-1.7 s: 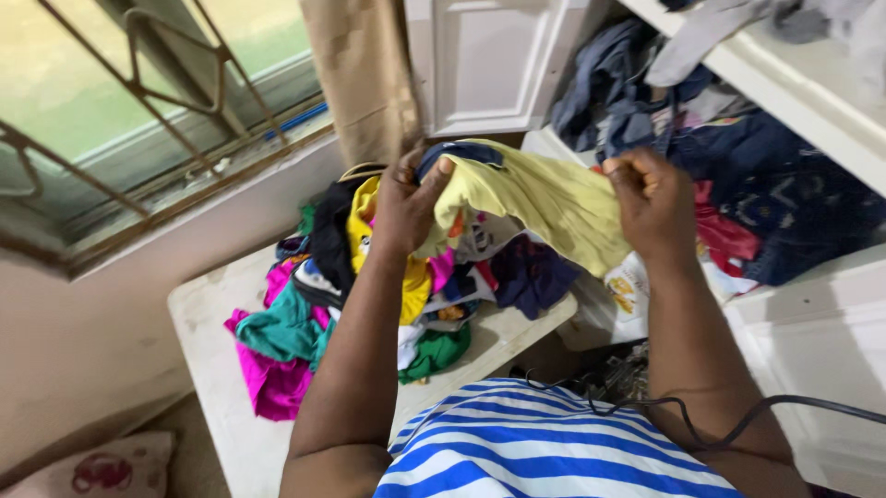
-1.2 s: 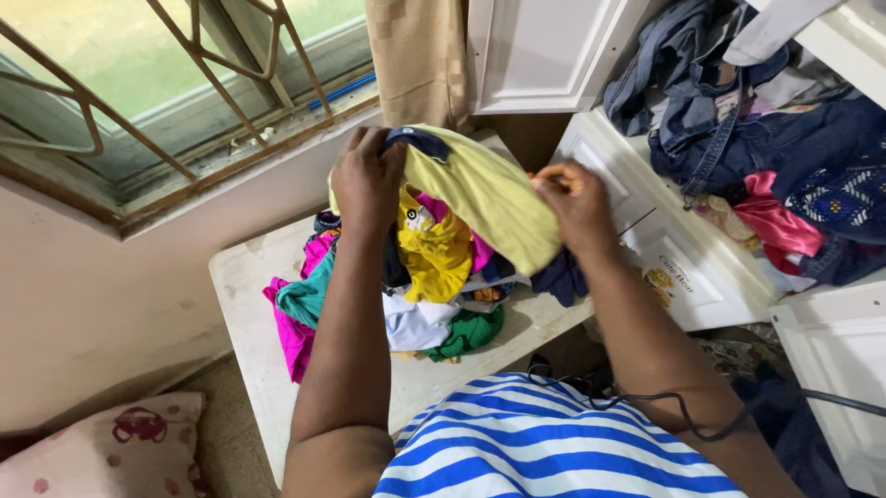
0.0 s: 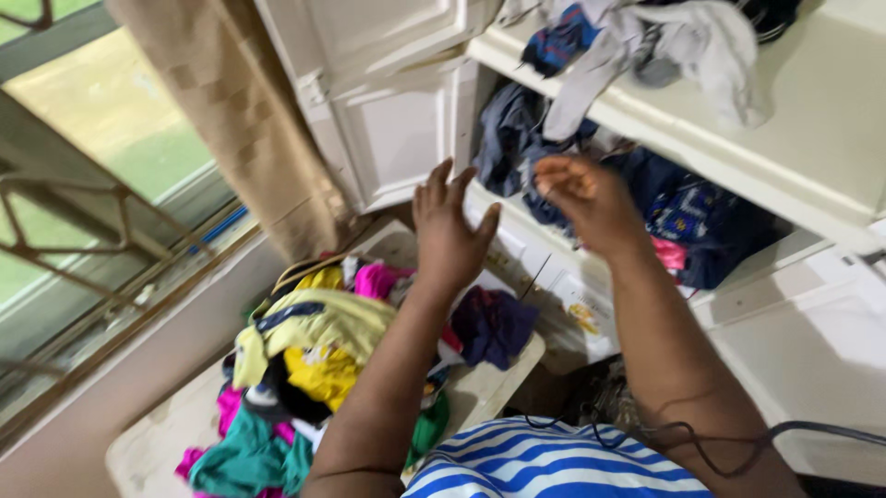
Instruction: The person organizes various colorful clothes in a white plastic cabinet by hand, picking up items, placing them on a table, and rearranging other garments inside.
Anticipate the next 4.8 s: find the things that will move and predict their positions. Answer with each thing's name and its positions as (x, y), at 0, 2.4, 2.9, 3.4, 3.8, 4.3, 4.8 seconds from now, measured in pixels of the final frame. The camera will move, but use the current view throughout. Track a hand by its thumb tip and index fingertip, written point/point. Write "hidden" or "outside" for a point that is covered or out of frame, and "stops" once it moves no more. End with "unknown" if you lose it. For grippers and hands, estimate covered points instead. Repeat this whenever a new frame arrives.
white shirt with yellow trim: hidden outside outside (755, 21) (524, 200) (327, 300) (338, 325)
small white sock: hidden outside outside outside (657, 154) (435, 273) (467, 397)
left hand: (496, 211)/(470, 170) (659, 1)/outside outside unknown
right hand: (543, 189)/(539, 172) outside outside outside (696, 87)/(697, 55) (440, 242)/(438, 223) (392, 353)/(381, 312)

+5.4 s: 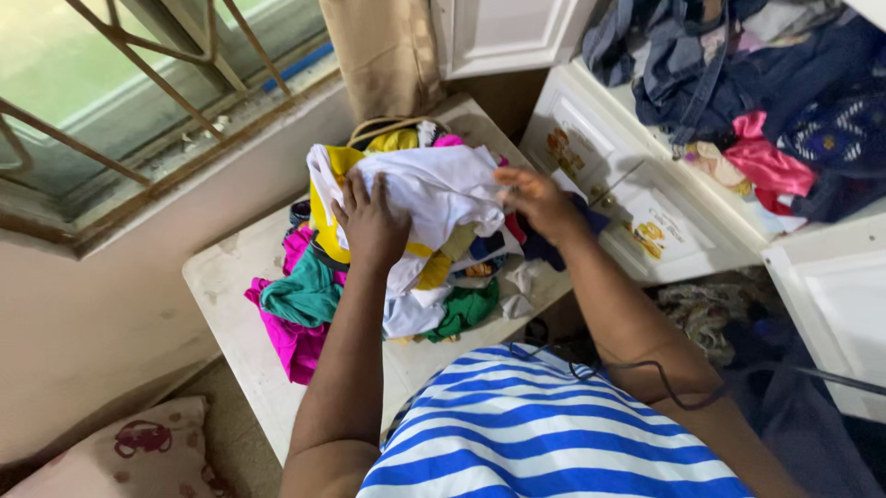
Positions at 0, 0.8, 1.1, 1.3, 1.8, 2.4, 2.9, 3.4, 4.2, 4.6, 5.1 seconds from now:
small white sock: (519, 290) (511, 293) (523, 276) (542, 245) (686, 155) outside outside outside outside outside outside
left hand: (408, 215)/(379, 174) (525, 269)/(522, 226) (528, 268)/(527, 229) (536, 256)/(533, 217) (649, 183)/(643, 170) outside outside outside outside outside outside
right hand: (500, 202)/(493, 181) (512, 304)/(513, 279) (532, 278)/(534, 271) (560, 246)/(562, 239) (716, 161)/(716, 150) outside outside outside outside outside outside

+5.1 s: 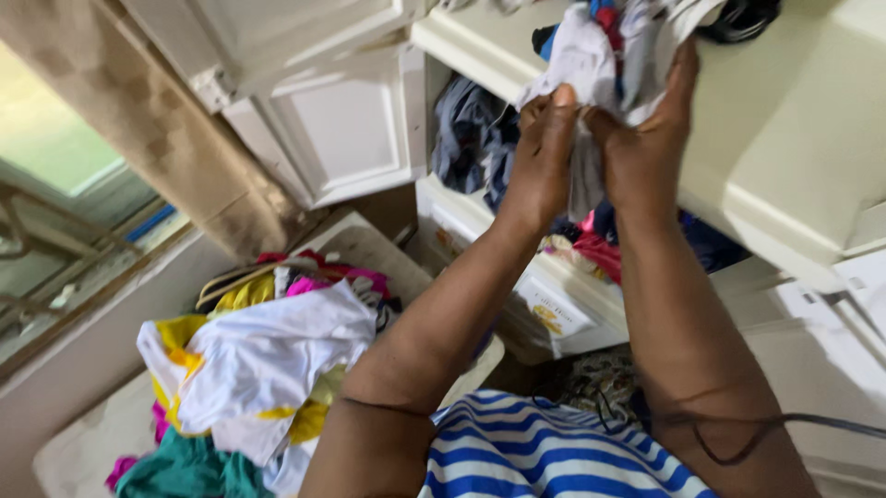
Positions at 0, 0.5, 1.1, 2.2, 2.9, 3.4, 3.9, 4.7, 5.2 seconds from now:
bunch of white, grey and blue socks: (609, 62) (488, 164) (419, 267) (389, 259) (366, 265) (377, 272) (366, 274) stops
pile of colorful clothes: (270, 387) (270, 387) (293, 375) (269, 356) (261, 368) (263, 368) (268, 329) stops
left hand: (556, 95)/(569, 95) (410, 171)/(445, 190) (383, 299)/(370, 288) (355, 302)/(332, 284) (342, 316)/(319, 298) (352, 296)/(328, 279) (419, 231)/(397, 204) (555, 60)/(509, 3) (546, 61)/outside
right hand: (580, 110)/(668, 31) (510, 201)/(524, 133) (430, 269)/(435, 234) (395, 282)/(402, 253) (383, 273)/(384, 247) (389, 284)/(391, 247) (427, 224)/(428, 192) outside outside

